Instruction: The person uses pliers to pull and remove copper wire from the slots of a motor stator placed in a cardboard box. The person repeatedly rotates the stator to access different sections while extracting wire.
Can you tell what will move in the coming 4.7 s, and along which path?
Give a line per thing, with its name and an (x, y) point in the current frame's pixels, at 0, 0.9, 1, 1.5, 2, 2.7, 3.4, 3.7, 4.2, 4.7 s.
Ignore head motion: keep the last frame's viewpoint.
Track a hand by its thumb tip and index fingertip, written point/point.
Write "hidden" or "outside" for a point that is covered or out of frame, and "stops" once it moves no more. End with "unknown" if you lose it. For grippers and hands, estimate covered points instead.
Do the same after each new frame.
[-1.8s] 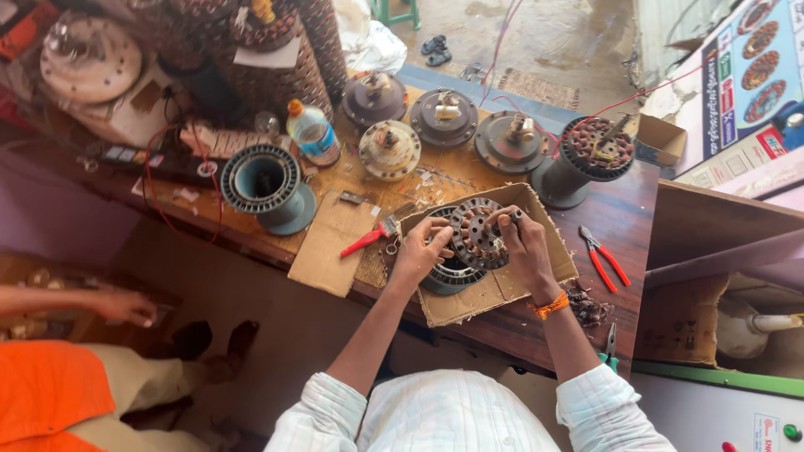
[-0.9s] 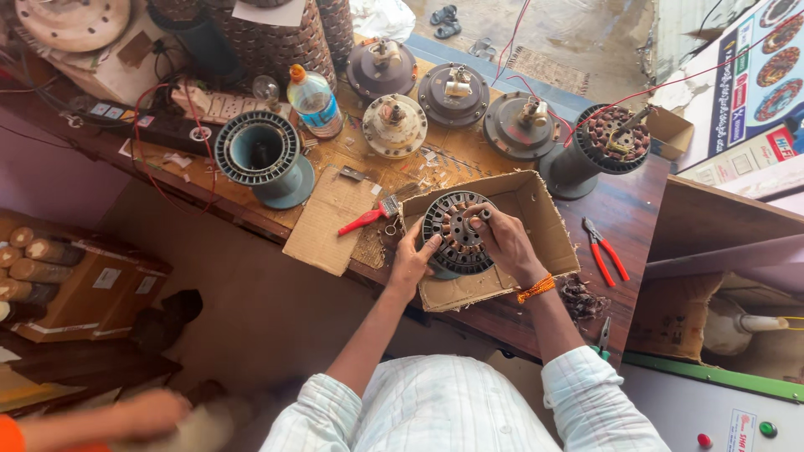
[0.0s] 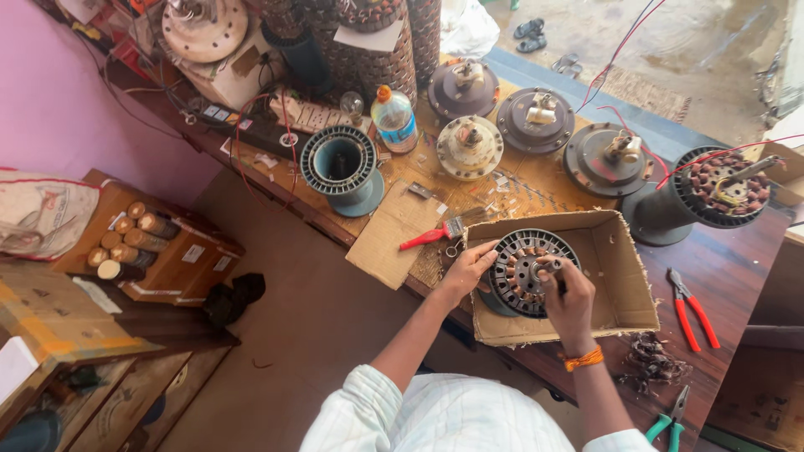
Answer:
copper-wound motor stator with shaft: (531, 272) (593, 265) (593, 265) (593, 265) (593, 265) (593, 265) (593, 265) (593, 265) (548, 248) (548, 248)
red-handled cutting pliers: (688, 308) (701, 300) (695, 296) (695, 294) (670, 340) (558, 316) (558, 327) (549, 320) (553, 299) (555, 305)
left hand: (495, 251)/(503, 240) (475, 265)/(479, 265) (484, 263)/(483, 259) (486, 260)/(466, 233) (486, 232)/(486, 201) (535, 304)/(546, 323) (524, 314)/(525, 327) (488, 251)/(487, 249) (535, 205)/(527, 208) (535, 209)/(529, 211)
right hand: (543, 265)/(544, 257) (707, 309)/(717, 304) (688, 317)/(710, 305) (695, 290)/(705, 276) (665, 345)/(681, 326) (571, 322)/(574, 299) (594, 346)/(579, 323) (580, 338)/(568, 315) (591, 307)/(575, 288) (576, 307)/(587, 299)

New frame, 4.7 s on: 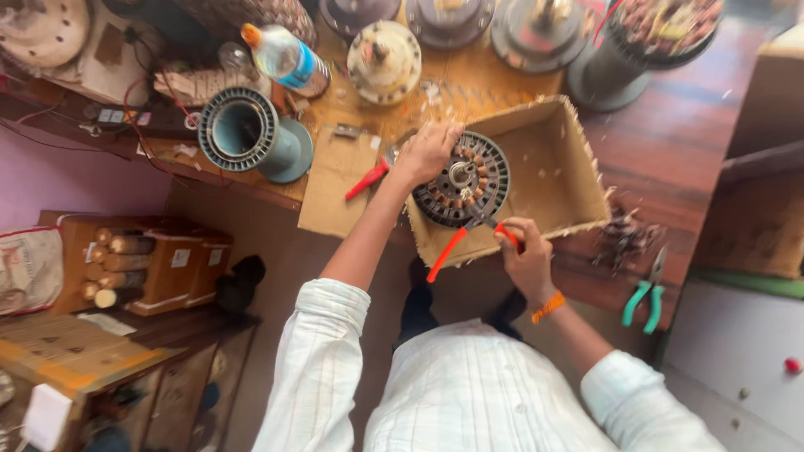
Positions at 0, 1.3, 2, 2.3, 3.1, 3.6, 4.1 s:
copper-wound motor stator with shaft: (460, 177) (432, 180) (432, 180) (429, 186) (444, 181) (455, 183) (455, 183)
red-handled cutting pliers: (475, 235) (460, 238) (455, 250) (474, 246) (542, 260) (514, 259) (500, 236)
left hand: (451, 135)/(450, 138) (464, 297)/(455, 310) (402, 231)/(406, 232) (409, 200)/(395, 176) (454, 174)/(447, 161) (469, 246)/(481, 254) (474, 246)/(486, 273)
right hand: (500, 230)/(509, 219) (476, 249)/(456, 252) (447, 259)/(443, 267) (462, 260)/(460, 267) (537, 277)/(530, 267) (540, 263)/(522, 248) (520, 243)/(520, 225)

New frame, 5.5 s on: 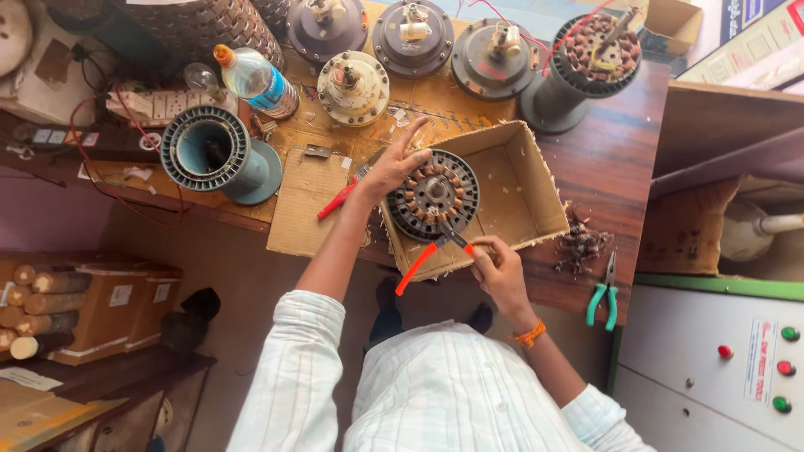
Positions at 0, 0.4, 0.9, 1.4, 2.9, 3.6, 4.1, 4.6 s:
copper-wound motor stator with shaft: (432, 193) (417, 191) (417, 191) (417, 191) (415, 194) (423, 203) (426, 196) (426, 196)
red-handled cutting pliers: (442, 249) (443, 244) (444, 254) (440, 262) (464, 256) (485, 278) (473, 257) (468, 247)
left hand: (426, 153)/(422, 117) (371, 159)/(375, 158) (434, 304)/(436, 311) (438, 329)/(424, 330) (398, 169)/(397, 156) (390, 157)/(404, 135) (448, 268)/(470, 277) (455, 269)/(459, 269)
right hand: (472, 251)/(466, 247) (479, 242)/(458, 238) (460, 258)/(450, 245) (449, 260)/(420, 282) (456, 272)/(451, 265) (487, 294)/(490, 270) (487, 260)/(475, 254) (480, 254)/(474, 247)

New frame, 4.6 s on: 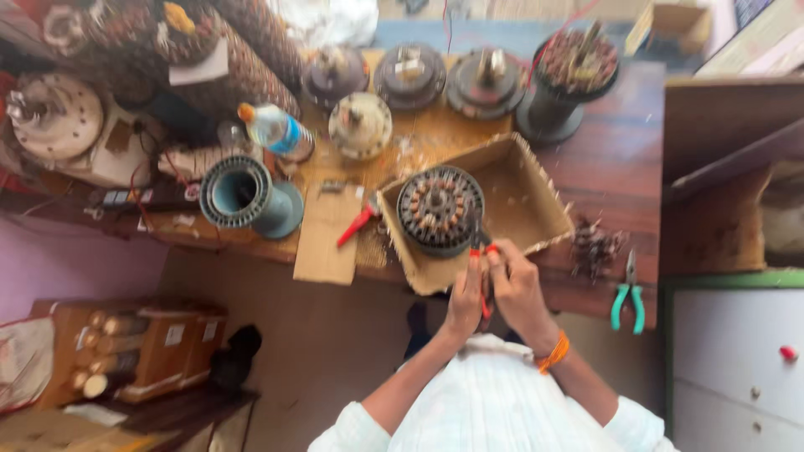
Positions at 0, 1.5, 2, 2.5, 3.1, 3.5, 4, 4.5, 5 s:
copper-wound motor stator with shaft: (438, 206) (439, 207) (442, 210) (436, 207) (419, 210) stops
red-handled cutting pliers: (482, 255) (451, 259) (452, 261) (451, 255) (452, 264) (451, 267) (449, 273) (452, 268) (456, 262)
left hand: (473, 277)/(479, 279) (430, 174)/(436, 168) (434, 177)/(429, 145) (394, 163)/(408, 156) (436, 315)/(440, 320) (450, 317)/(448, 326) (438, 300)/(439, 298) (396, 268)/(397, 255) (406, 168)/(408, 163)
right hand: (492, 259)/(487, 253) (477, 261)/(478, 259) (476, 262)/(478, 254) (473, 251)/(472, 252) (479, 263)/(467, 251) (465, 266)/(442, 279) (454, 279)/(443, 294) (444, 285)/(442, 290) (454, 278)/(451, 284)

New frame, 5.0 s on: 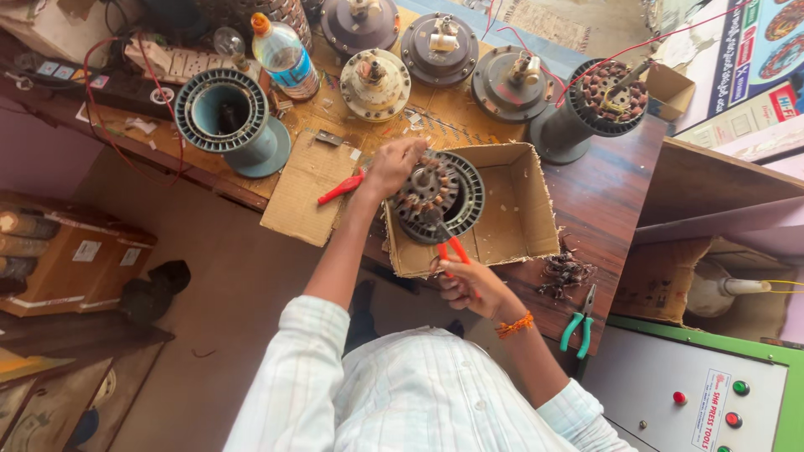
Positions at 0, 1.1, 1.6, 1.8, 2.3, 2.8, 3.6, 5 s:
copper-wound motor stator with shaft: (425, 186) (441, 191) (450, 188) (450, 188) (450, 188) (453, 193) (455, 188) (452, 187)
red-handled cutting pliers: (450, 250) (504, 267) (516, 264) (513, 244) (485, 232) (446, 268) (461, 248) (460, 241)
left hand: (424, 139)/(425, 135) (457, 183)/(460, 169) (465, 211)/(463, 207) (477, 256)/(502, 273) (464, 244)/(459, 274) (460, 189)/(457, 152) (469, 173)/(473, 157) (444, 130)/(440, 142)
right hand: (445, 266)/(439, 271) (496, 277)/(494, 273) (528, 272)/(515, 256) (527, 251)/(520, 233) (502, 243)/(497, 226) (482, 284)/(469, 267) (491, 267)/(478, 254) (484, 238)/(486, 237)

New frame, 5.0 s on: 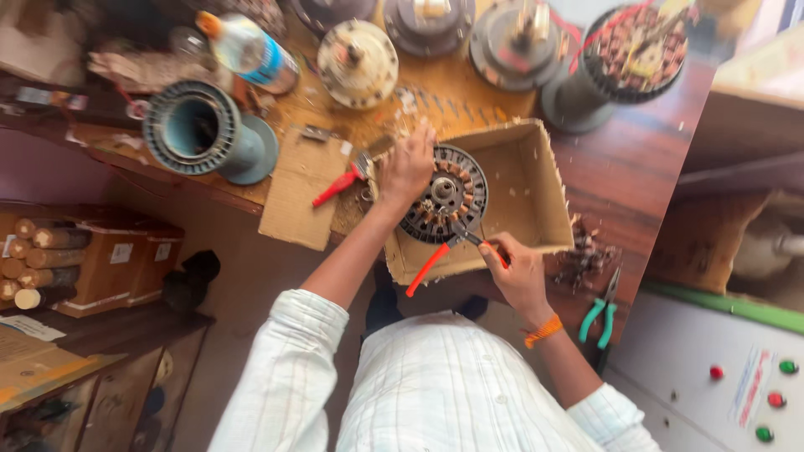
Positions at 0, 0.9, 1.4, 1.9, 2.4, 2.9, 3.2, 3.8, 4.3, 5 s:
copper-wound motor stator with shaft: (442, 192) (417, 198) (417, 198) (417, 198) (417, 198) (417, 198) (417, 198) (417, 198) (425, 198) (439, 190)
red-handled cutting pliers: (457, 249) (450, 239) (459, 248) (459, 252) (458, 254) (489, 253) (492, 247) (468, 242) (459, 234) (454, 245)
left hand: (430, 128)/(429, 140) (392, 267)/(390, 272) (465, 307)/(461, 317) (447, 320)/(433, 327) (393, 282)/(390, 272) (431, 278)/(430, 266) (482, 279)/(499, 269) (444, 241)/(444, 280) (454, 180)/(429, 149) (470, 186)/(457, 145)
right hand: (482, 244)/(487, 241) (495, 234)/(472, 227) (474, 245)/(448, 252) (460, 258)/(444, 273) (450, 272)/(446, 276) (483, 261)/(469, 258) (499, 252)/(493, 240) (497, 246)/(492, 230) (489, 236)/(488, 225) (486, 246)/(486, 231)

